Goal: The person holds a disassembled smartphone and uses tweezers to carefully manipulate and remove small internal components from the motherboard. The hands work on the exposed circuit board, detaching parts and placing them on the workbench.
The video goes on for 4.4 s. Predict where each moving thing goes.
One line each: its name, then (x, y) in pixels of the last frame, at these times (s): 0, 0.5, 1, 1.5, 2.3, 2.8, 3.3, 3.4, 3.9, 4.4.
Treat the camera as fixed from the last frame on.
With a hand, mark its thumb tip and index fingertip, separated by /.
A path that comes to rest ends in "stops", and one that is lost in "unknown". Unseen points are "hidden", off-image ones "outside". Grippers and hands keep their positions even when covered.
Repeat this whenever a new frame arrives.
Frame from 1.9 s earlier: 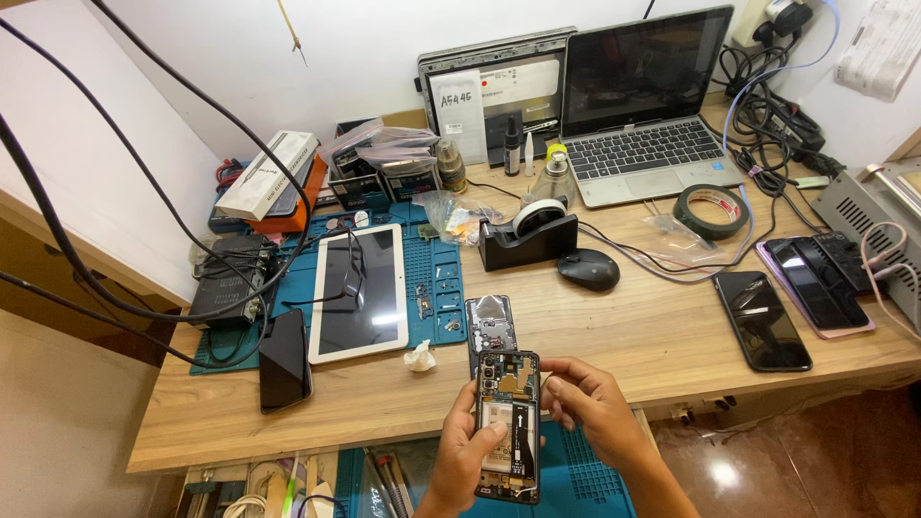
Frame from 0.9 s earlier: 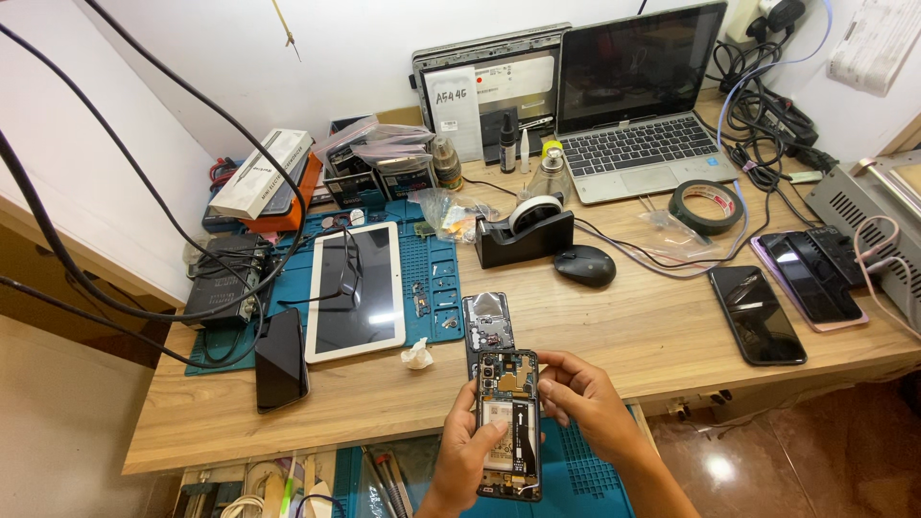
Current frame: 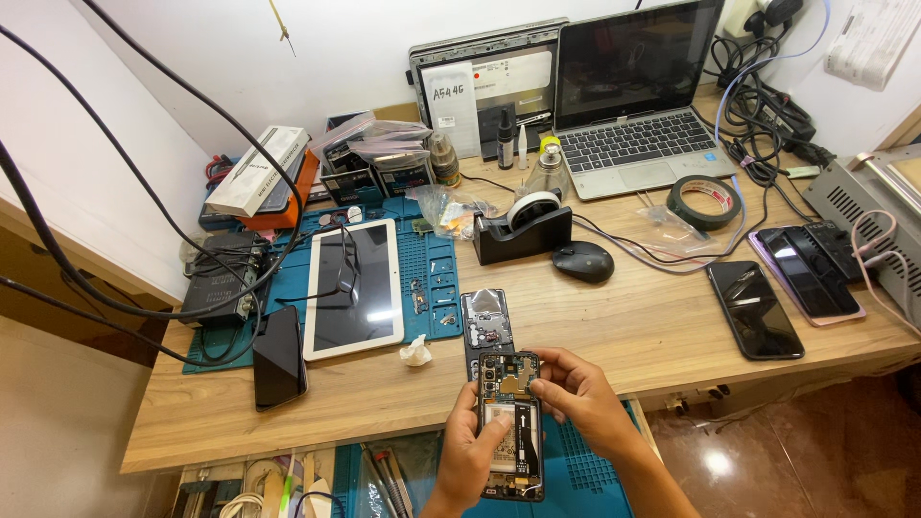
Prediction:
opened smartphone with exposed circuit board: (509, 426) (509, 429) (502, 434) (497, 442) (499, 446) (500, 450) (501, 450) (501, 450) (504, 449) (509, 448)
right hand: (531, 384)/(523, 354) (537, 377)/(519, 352) (526, 387)/(510, 358) (520, 397)/(505, 366) (522, 394)/(507, 373) (527, 408)/(509, 406) (538, 405)/(518, 404) (533, 405)/(511, 396) (528, 403)/(520, 399) (534, 396)/(522, 392)

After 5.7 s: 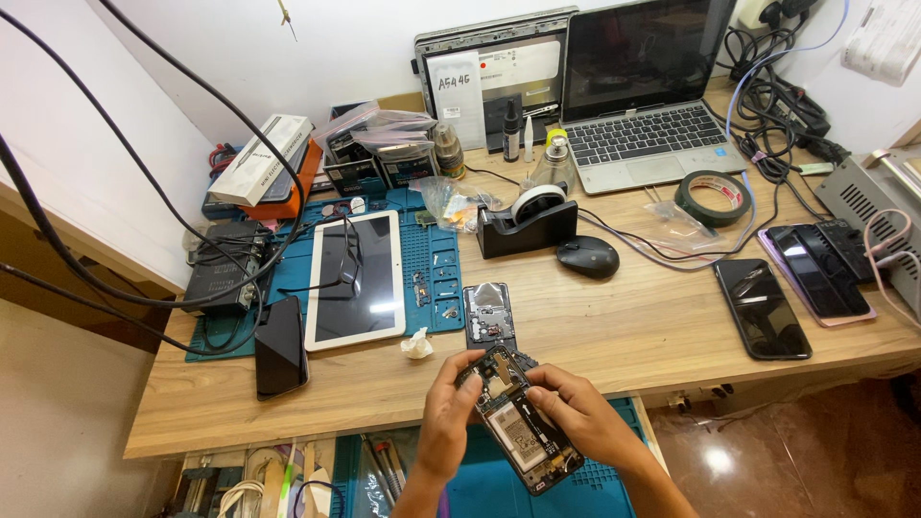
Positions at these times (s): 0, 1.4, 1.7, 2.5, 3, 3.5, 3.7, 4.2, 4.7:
opened smartphone with exposed circuit board: (518, 419) (522, 440) (522, 439) (537, 453) stops
left hand: (477, 377)/(486, 355) (494, 385)/(499, 363) (494, 384)/(497, 364) (515, 398)/(517, 375) (511, 401)/(518, 379) (513, 401)/(521, 388) (513, 403)/(519, 391) (502, 399)/(510, 385) (499, 393)/(508, 382)
right hand: (530, 390)/(517, 394) (520, 405)/(501, 405) (519, 406)/(500, 406) (519, 402)/(520, 409) (522, 403)/(524, 407) (522, 405)/(524, 406) (522, 406)/(524, 410) (522, 406)/(507, 400) (520, 408)/(501, 391)

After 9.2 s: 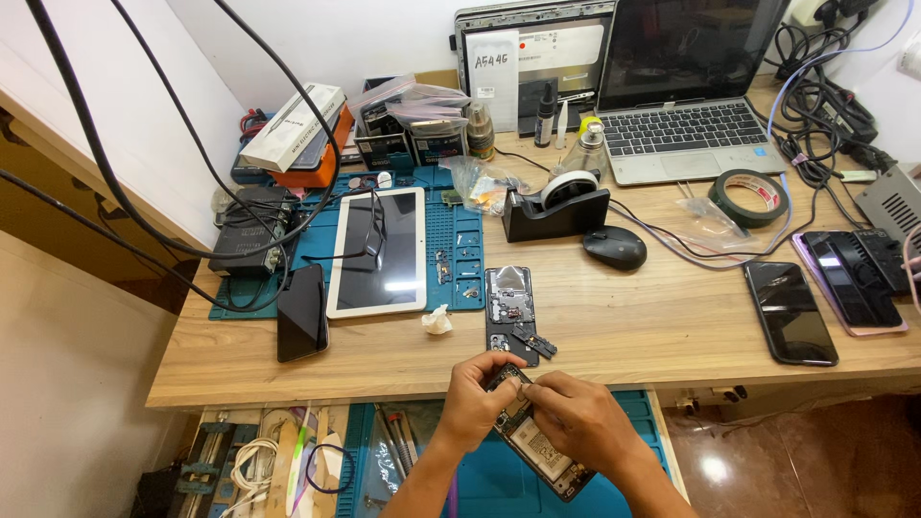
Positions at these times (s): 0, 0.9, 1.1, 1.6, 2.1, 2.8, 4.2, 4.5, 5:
opened smartphone with exposed circuit board: (535, 432) (548, 389) (557, 394) (538, 395) stops
left hand: (517, 378)/(528, 367) (514, 335)/(519, 323) (520, 346)/(527, 334) (513, 353)/(518, 340) (511, 353)/(518, 341) (514, 354)/(520, 342) (521, 356)/(523, 335) stops
right hand: (542, 402)/(524, 389) (583, 343)/(559, 335) (590, 365)/(583, 332) (524, 435)/(530, 353) (522, 435)/(530, 359) stops

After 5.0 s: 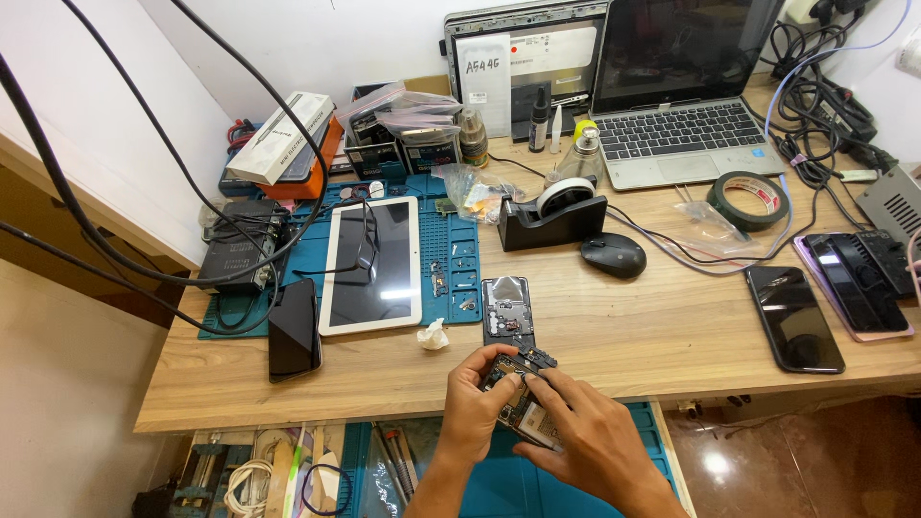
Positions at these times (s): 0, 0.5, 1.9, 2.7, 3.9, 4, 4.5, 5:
opened smartphone with exposed circuit board: (535, 413) (536, 415) (536, 415) (540, 422) (549, 438) stops
right hand: (520, 452)/(530, 378) (518, 453)/(529, 381) (520, 454)/(528, 380) (518, 452)/(526, 381) (536, 422)/(532, 393) (537, 421)/(533, 392) (540, 417)/(534, 391) (543, 413)/(539, 385)

